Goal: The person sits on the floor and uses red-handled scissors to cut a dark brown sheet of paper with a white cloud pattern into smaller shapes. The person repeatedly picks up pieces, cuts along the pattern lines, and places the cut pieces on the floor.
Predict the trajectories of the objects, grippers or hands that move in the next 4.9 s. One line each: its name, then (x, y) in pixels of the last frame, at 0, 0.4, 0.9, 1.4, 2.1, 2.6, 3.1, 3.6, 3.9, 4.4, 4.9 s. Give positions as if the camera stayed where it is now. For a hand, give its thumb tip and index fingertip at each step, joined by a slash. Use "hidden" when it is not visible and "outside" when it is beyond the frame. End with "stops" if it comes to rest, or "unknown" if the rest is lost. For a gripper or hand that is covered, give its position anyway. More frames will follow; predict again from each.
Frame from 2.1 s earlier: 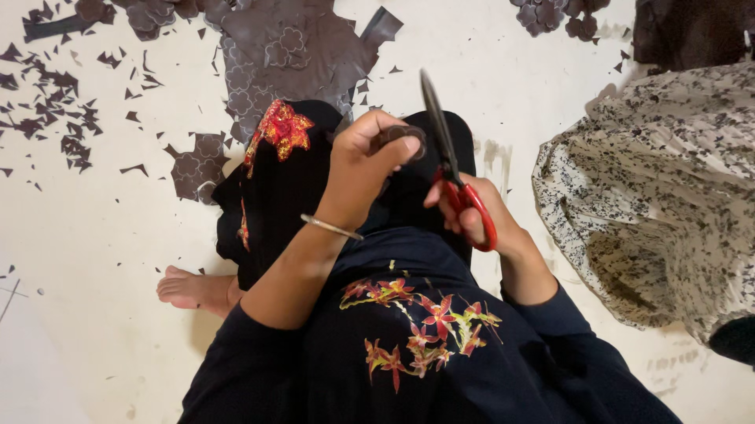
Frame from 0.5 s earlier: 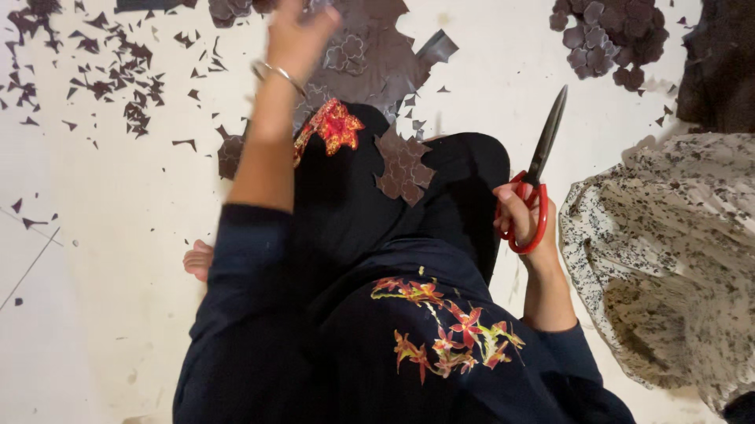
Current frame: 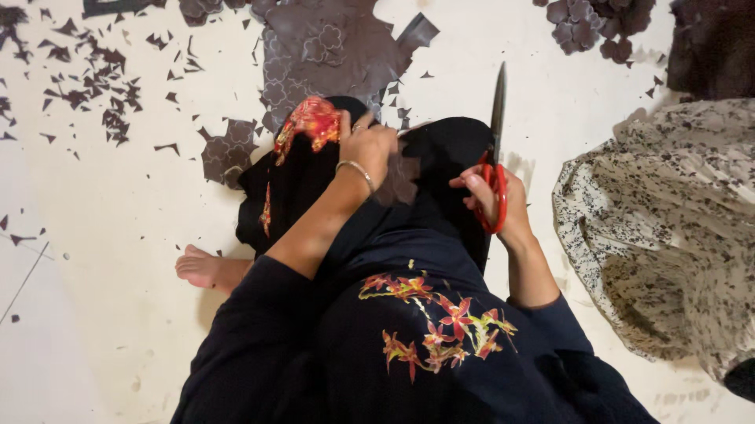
red-handled scissors: (493, 163) (526, 150) (654, 144) (568, 165) (511, 190) (519, 191) (503, 185) stops
brown sheet with white flower outlines: (399, 177) (468, 152) (545, 138) (458, 107) (481, 89) (487, 76) (483, 45) (478, 51) (481, 47) (494, 43) (498, 44)
left hand: (384, 148)/(392, 144) (431, 123)/(422, 96) (465, 243)/(515, 176) (479, 160)/(490, 167) (491, 157)/(491, 150) (480, 144)/(480, 126) (478, 138)/(464, 106) (480, 140)/(475, 135) (481, 139)/(475, 138) (481, 137)/(443, 99) (475, 131)/(465, 85)
right hand: (470, 175)/(467, 176) (500, 166)/(496, 156) (579, 156)/(575, 155) (560, 201)/(533, 163) (538, 241)/(478, 198) (561, 238)/(484, 200) (532, 235)/(475, 201) (543, 230)/(485, 211) (545, 234)/(494, 214) (533, 232)/(493, 217) (535, 229)/(478, 213)

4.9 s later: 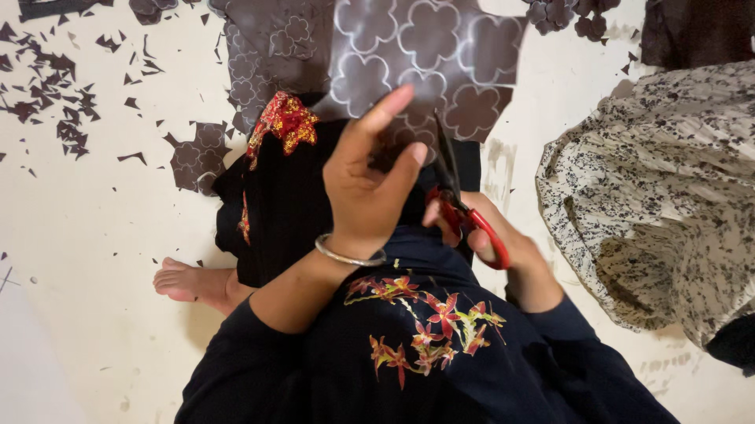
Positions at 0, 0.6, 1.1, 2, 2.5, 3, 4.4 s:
red-handled scissors: (455, 200) (491, 200) (479, 203) (484, 200) (475, 200) (477, 205) (482, 196)
brown sheet with white flower outlines: (422, 61) (413, 67) (419, 74) (412, 76) (441, 86) (453, 90) (468, 93)
left hand: (419, 147)/(401, 101) (399, 147)/(400, 77) (389, 151)/(379, 64) (394, 159)/(383, 65) (414, 175)/(407, 72) (414, 180)/(411, 76) (416, 185)/(425, 83)
right hand: (491, 244)/(439, 224) (533, 249)/(491, 226) (518, 242)/(471, 229) (526, 244)/(479, 231) (525, 237)/(462, 224) (539, 234)/(467, 235) (537, 222)/(503, 228)

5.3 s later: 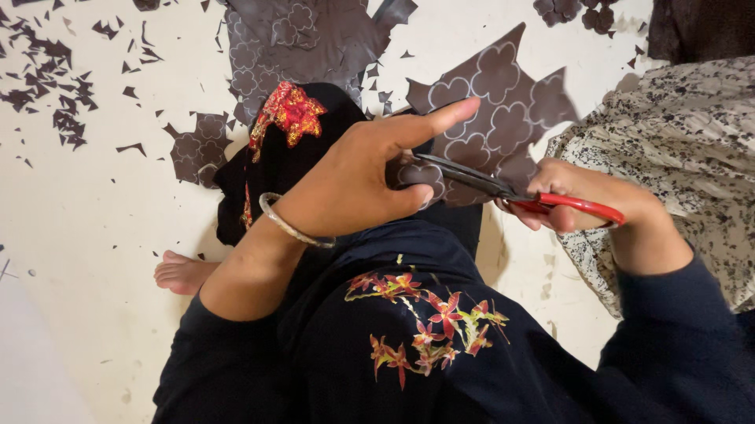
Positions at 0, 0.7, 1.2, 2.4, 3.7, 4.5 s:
red-handled scissors: (514, 196) (522, 189) (519, 192) (513, 197) (504, 166) (461, 190)
brown sheet with white flower outlines: (490, 115) (470, 141) (474, 153) (468, 121) hidden (391, 124)
left hand: (425, 194)/(476, 98) (419, 194)/(485, 111) (416, 202)/(488, 131) (412, 183)/(468, 88) (435, 167)/(433, 134) (437, 152)/(432, 155)
right hand: (555, 221)/(543, 224) (560, 220)/(568, 218) (550, 223)/(572, 224) (522, 230)/(543, 235) (486, 201)/(471, 162) (477, 238)/(432, 188)

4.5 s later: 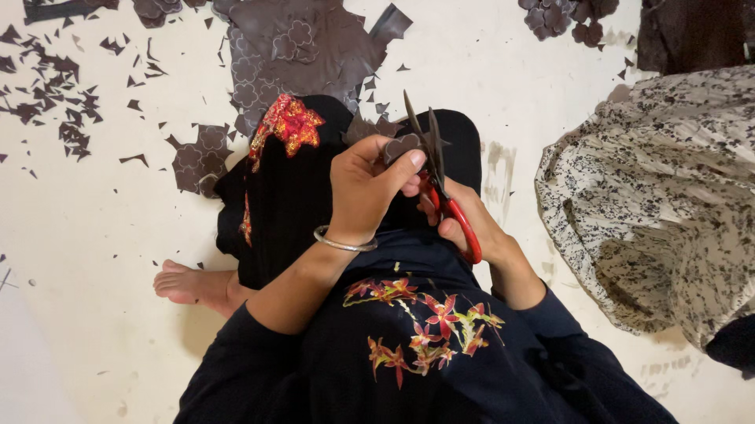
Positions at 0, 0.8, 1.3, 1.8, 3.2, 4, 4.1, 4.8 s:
red-handled scissors: (438, 188) (443, 190) (446, 195) (445, 191) (454, 174) (494, 151) (508, 153) (516, 151)
brown sheet with white flower outlines: (372, 127) (372, 127) (372, 127) (372, 127) (372, 127) (435, 151) (438, 142) (395, 99)
small brown flower cutout: (402, 148) (405, 154) (409, 158) (405, 155) hidden (218, 25) stops
left hand: (415, 153)/(411, 156) (416, 161)/(413, 163) (420, 164)/(416, 169) (416, 163)/(411, 166) (333, 91)/(295, 62) (396, 133)/(390, 120) (399, 132)/(393, 116) (403, 149)/(414, 144)
right hand: (450, 230)/(413, 188) (474, 231)/(432, 216) (484, 233)/(432, 219) (460, 216)/(447, 221) (461, 190)/(438, 204) (461, 169)/(471, 165) (466, 169)/(480, 170) (486, 182)/(475, 165)

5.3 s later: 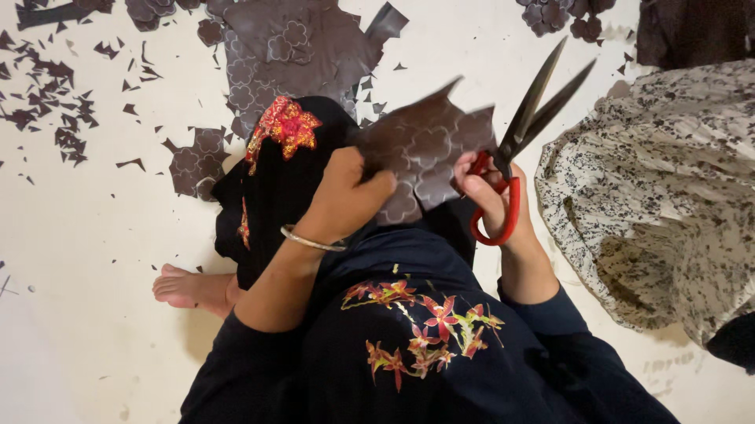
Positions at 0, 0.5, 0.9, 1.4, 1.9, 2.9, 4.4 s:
red-handled scissors: (504, 155) (516, 153) (511, 169) (472, 165) (415, 202) (422, 191) (438, 197)
brown sheet with white flower outlines: (422, 151) (451, 135) (436, 122) (380, 100) (346, 83) (388, 89) (389, 100)
left hand: (389, 178)/(383, 180) (403, 257)/(445, 177) (431, 189)/(436, 176) (388, 147)/(387, 141) (362, 134)/(362, 124) (395, 150)/(390, 135) (397, 160)/(394, 145)
right hand: (470, 184)/(464, 167) (467, 167)/(454, 170) (457, 178)/(450, 182) (442, 190)/(432, 184) (408, 240)/(399, 212) (448, 232)/(409, 213) (448, 233)/(448, 225)

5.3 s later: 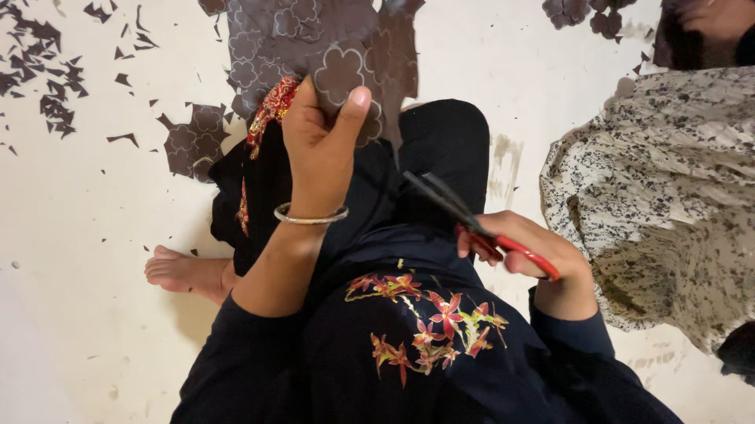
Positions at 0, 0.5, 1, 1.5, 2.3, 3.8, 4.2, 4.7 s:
red-handled scissors: (478, 230) (479, 208) (476, 208) (467, 206) (473, 214) (466, 223) (460, 220) (466, 222)
brown sheet with white flower outlines: (368, 77) (431, 94) (447, 114) (442, 101) (432, 118) (446, 125) (446, 125) (444, 132)
left hand: (366, 96)/(362, 83) (400, 109)/(408, 95) (418, 144)/(420, 137) (419, 144)/(427, 122) (417, 164)/(422, 122) (422, 133)/(422, 124) stops
right hand: (514, 256)/(465, 249) (527, 237)/(468, 239) (527, 238)/(465, 243) (512, 234)/(451, 238) (498, 254)/(456, 228) (489, 260)/(454, 241) (480, 259)/(461, 243) (494, 260)/(467, 250)

